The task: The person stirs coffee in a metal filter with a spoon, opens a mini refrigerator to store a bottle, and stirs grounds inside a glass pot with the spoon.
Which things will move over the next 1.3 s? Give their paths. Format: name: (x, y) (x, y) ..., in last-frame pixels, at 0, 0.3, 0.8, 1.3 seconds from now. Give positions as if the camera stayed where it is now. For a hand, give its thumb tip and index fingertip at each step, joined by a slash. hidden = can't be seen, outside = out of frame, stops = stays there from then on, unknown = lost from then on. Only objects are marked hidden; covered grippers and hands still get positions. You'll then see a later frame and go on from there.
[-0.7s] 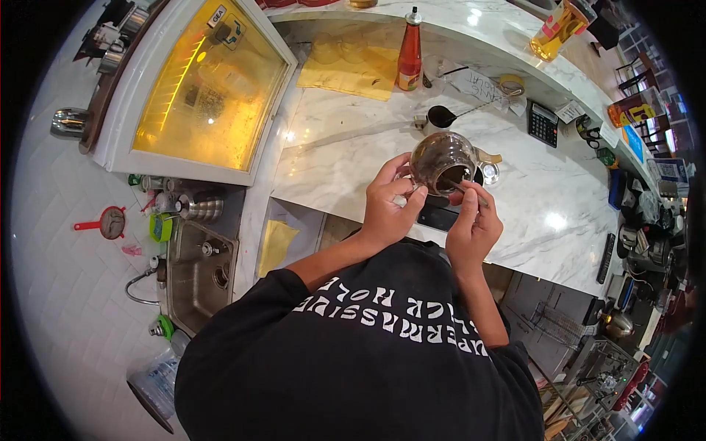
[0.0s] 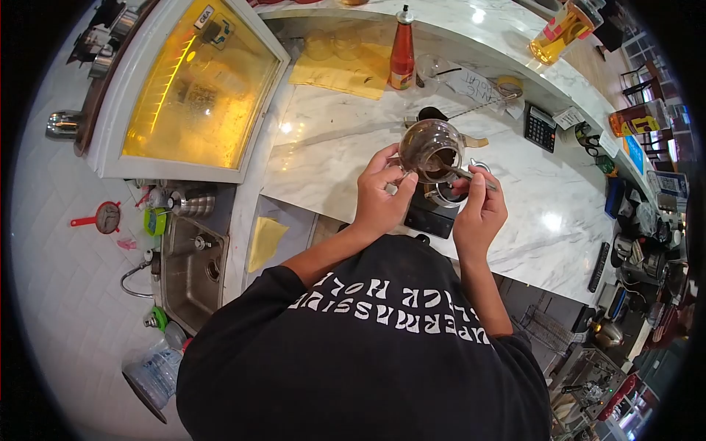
round glass pot with coffee grounds: (431, 150) (440, 149) (446, 158) (438, 161)
metal spoon: (461, 172) (472, 171) (480, 181) (498, 195)
left hand: (413, 176)/(412, 176) (423, 173)/(416, 183) (425, 180)/(421, 190) (416, 180)/(415, 188)
right hand: (476, 176)/(467, 167) (485, 176)/(477, 167) (494, 187)/(484, 177) (519, 204)/(508, 194)

